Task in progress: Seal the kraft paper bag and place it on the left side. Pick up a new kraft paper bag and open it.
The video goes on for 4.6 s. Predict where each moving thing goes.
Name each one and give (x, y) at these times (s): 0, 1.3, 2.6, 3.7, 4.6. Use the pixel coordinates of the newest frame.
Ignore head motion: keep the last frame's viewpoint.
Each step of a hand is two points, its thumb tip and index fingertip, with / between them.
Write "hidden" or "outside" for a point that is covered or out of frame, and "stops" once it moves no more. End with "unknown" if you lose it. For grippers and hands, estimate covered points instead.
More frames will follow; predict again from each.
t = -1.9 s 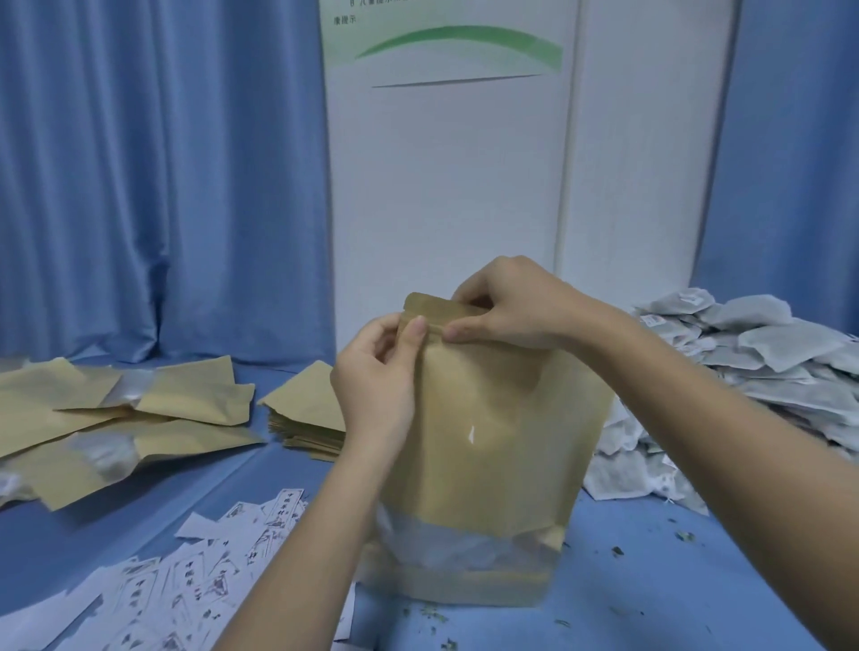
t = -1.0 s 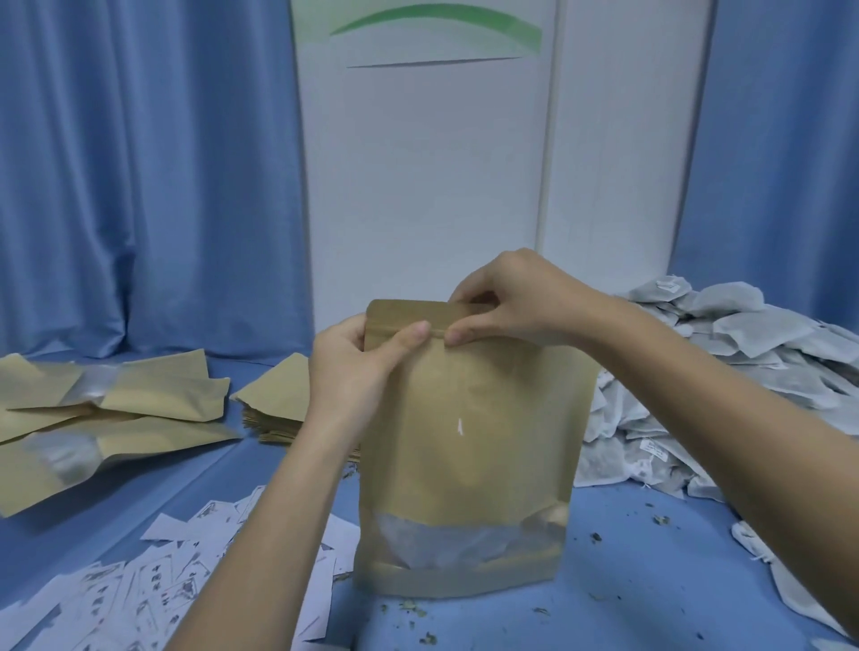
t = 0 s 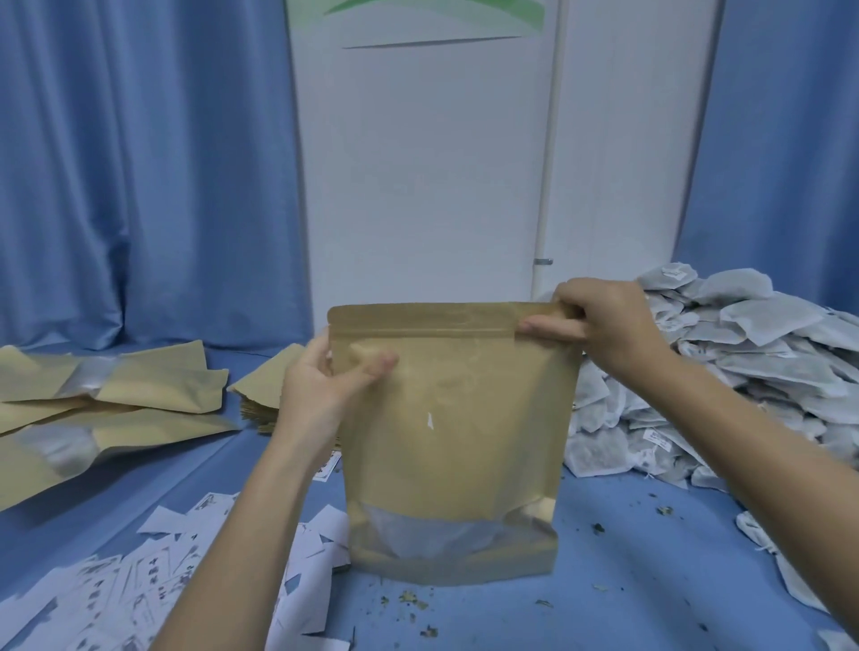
kraft paper bag with window: (452, 443) (177, 358) stops
kraft paper bag with window: (266, 378) (266, 378) (334, 473) (381, 436) (396, 428)
left hand: (403, 358)/(381, 335) (200, 397)/(232, 409) (437, 534)/(383, 446) (400, 423)/(397, 474) (440, 446)/(434, 441)
right hand: (514, 326)/(579, 326) (286, 420)/(322, 381) (407, 457)/(410, 458) (400, 449)/(387, 454) (452, 449)/(445, 463)

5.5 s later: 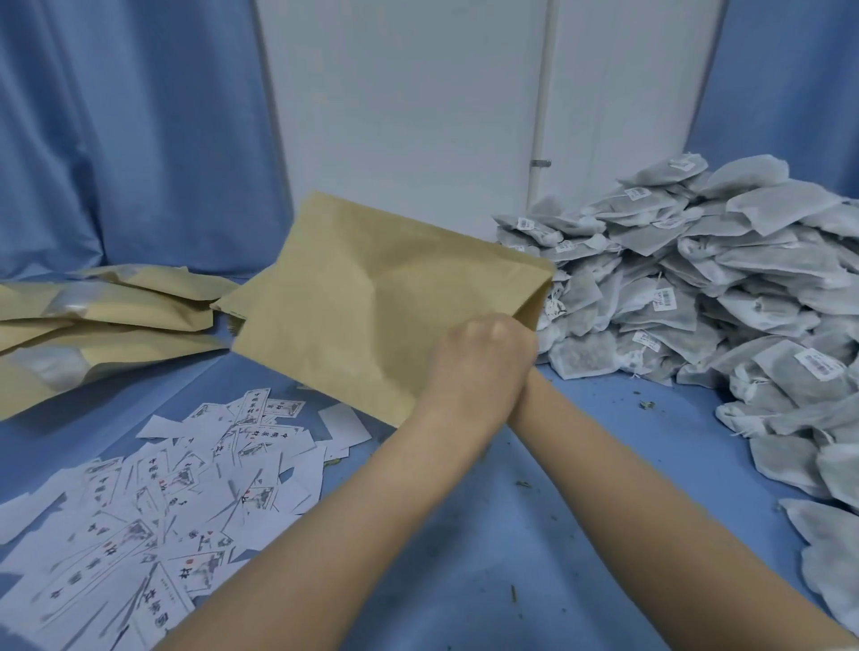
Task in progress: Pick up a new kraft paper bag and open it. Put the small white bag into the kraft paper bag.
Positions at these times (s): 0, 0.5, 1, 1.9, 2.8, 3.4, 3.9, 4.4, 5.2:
kraft paper bag with window: (383, 306) (420, 358) (338, 374) (312, 378) (325, 367) (334, 367) (334, 365) (332, 369) (334, 372)
small white sachet: hidden hidden (479, 280) (466, 292) hidden hidden hidden hidden hidden
small white sachet: hidden hidden hidden hidden (506, 319) (456, 344) hidden hidden hidden
small white sachet: hidden hidden hidden hidden (454, 268) (454, 268) (454, 268) (505, 294) hidden
left hand: (472, 410)/(483, 392) (466, 418)/(504, 302) (396, 383)/(394, 306) (369, 381)/(373, 314) (386, 372)/(388, 306) (384, 377)/(393, 306) (390, 373)/(395, 306) stops

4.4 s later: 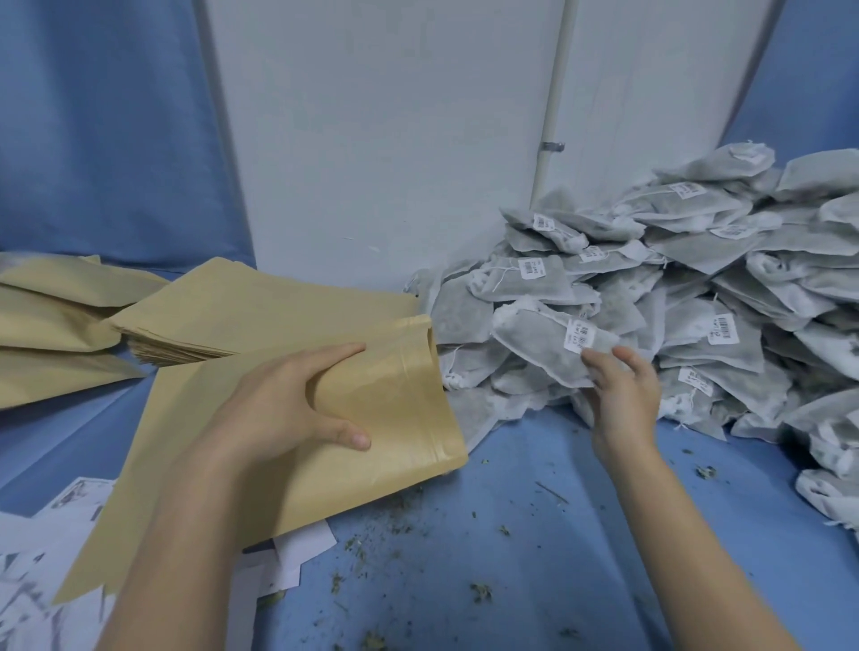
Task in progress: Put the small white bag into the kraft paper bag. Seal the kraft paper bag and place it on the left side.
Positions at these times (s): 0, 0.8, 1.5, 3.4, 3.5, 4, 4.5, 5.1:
kraft paper bag with window: (275, 443) (278, 446) (272, 445) (362, 473) (350, 465) outside outside outside
small white sachet: (523, 281) (523, 281) (494, 367) hidden hidden hidden hidden hidden
left hand: (371, 450)/(372, 340) (372, 442)/(370, 336) (368, 443)/(366, 333) (493, 475)/(510, 366) (495, 468)/(520, 349) (149, 581)/(198, 394) (71, 472)/(93, 445) (134, 427)/(145, 406)
right hand: (583, 350)/(607, 346) (474, 318)/(475, 320) (497, 348)/(482, 346) unknown

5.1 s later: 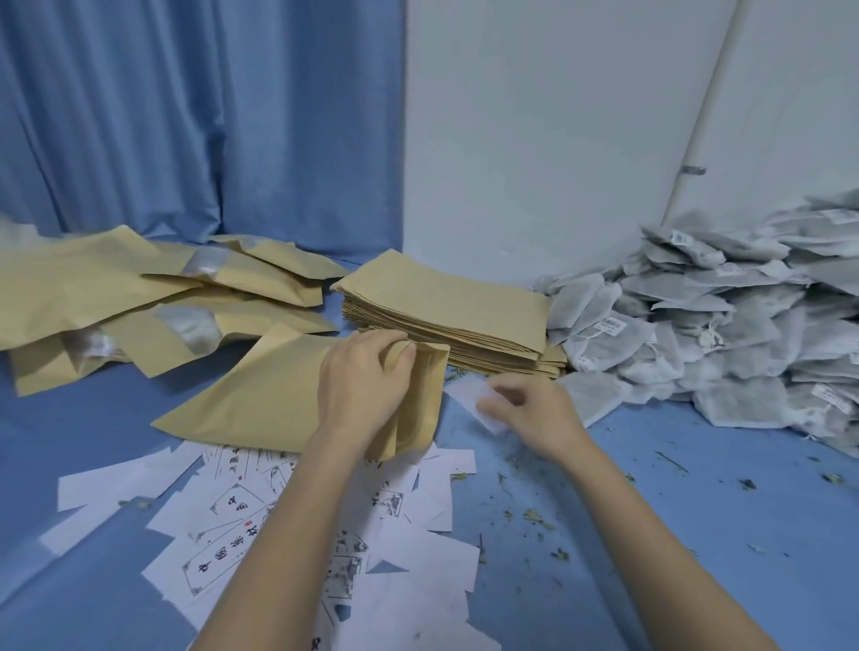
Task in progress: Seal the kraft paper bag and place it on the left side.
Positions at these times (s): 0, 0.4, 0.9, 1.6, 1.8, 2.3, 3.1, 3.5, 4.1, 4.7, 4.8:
kraft paper bag with window: (309, 396) (351, 378) (457, 281) (600, 360) (641, 387) (660, 388) (655, 393) (636, 388) (644, 355) (627, 361) (634, 365)
left hand: (407, 341)/(405, 332) (440, 294)/(443, 292) (480, 235)/(470, 191) (554, 146)/(565, 179) (587, 192)/(612, 209) (623, 203)/(636, 206) (641, 202)/(614, 236) (615, 203)/(595, 240) (642, 195)/(588, 238) (610, 204)/(558, 254) (621, 209)/(613, 236)
right hand: (479, 402)/(471, 404) (405, 380)/(401, 354) (480, 223)/(469, 176) (736, 183)/(839, 168) (723, 202)/(721, 141) (641, 203)/(657, 208) (665, 221)/(752, 207) (698, 228)/(726, 222) (689, 248)/(791, 205) (748, 247)/(827, 217) (693, 241)/(727, 216)

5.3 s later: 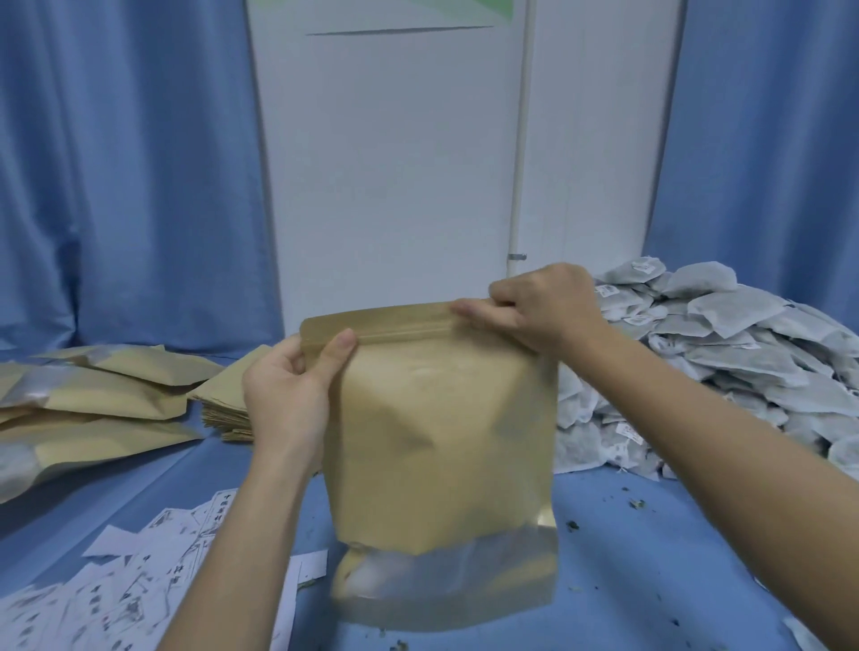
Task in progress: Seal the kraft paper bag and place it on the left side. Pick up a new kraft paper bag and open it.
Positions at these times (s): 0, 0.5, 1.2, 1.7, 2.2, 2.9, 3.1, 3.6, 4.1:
kraft paper bag with window: (440, 463) (417, 446) (99, 297) (22, 380) stops
kraft paper bag with window: (228, 381) (228, 381) (228, 381) (228, 381) (170, 398) (270, 521) (291, 518) (317, 484) (324, 475)
left hand: (350, 328)/(348, 345) (367, 435)/(356, 412) (112, 416)/(184, 406) (172, 416)/(196, 436) (272, 423)/(280, 412) (302, 499)/(327, 415) (391, 519)/(349, 444) (393, 416)/(381, 426) (400, 418)/(384, 455)
right hand: (454, 300)/(529, 316) (500, 327)/(493, 336) (195, 320)/(189, 334) (278, 428)/(314, 383) (304, 466)/(280, 428) (412, 418)/(404, 423) (407, 457)/(406, 462) (389, 451)/(376, 456) (391, 462)/(389, 451)

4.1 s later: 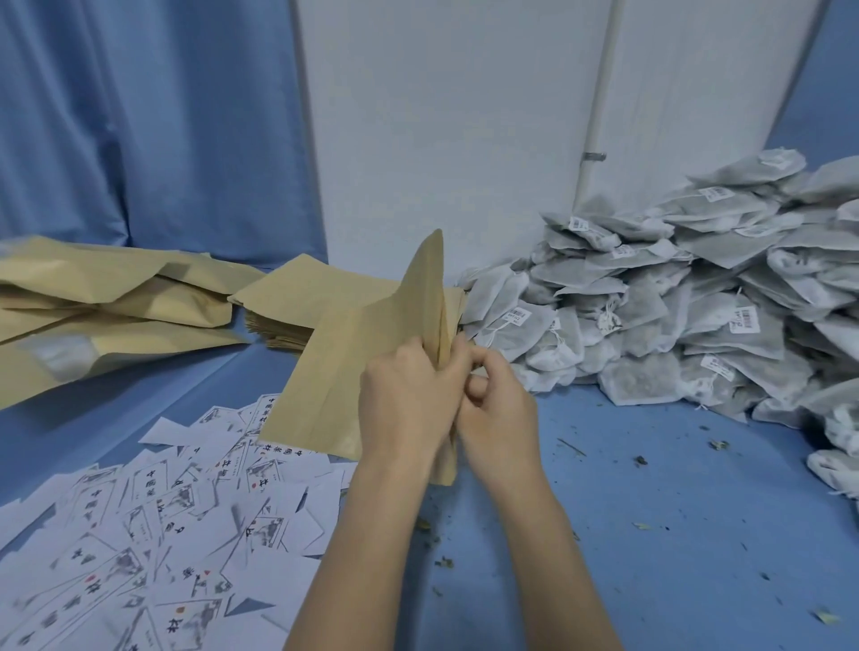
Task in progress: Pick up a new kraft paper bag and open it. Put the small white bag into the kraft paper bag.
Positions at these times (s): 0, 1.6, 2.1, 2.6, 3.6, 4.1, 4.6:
kraft paper bag with window: (365, 365) hidden (550, 448) (430, 389) (406, 330) (384, 317) (392, 305)

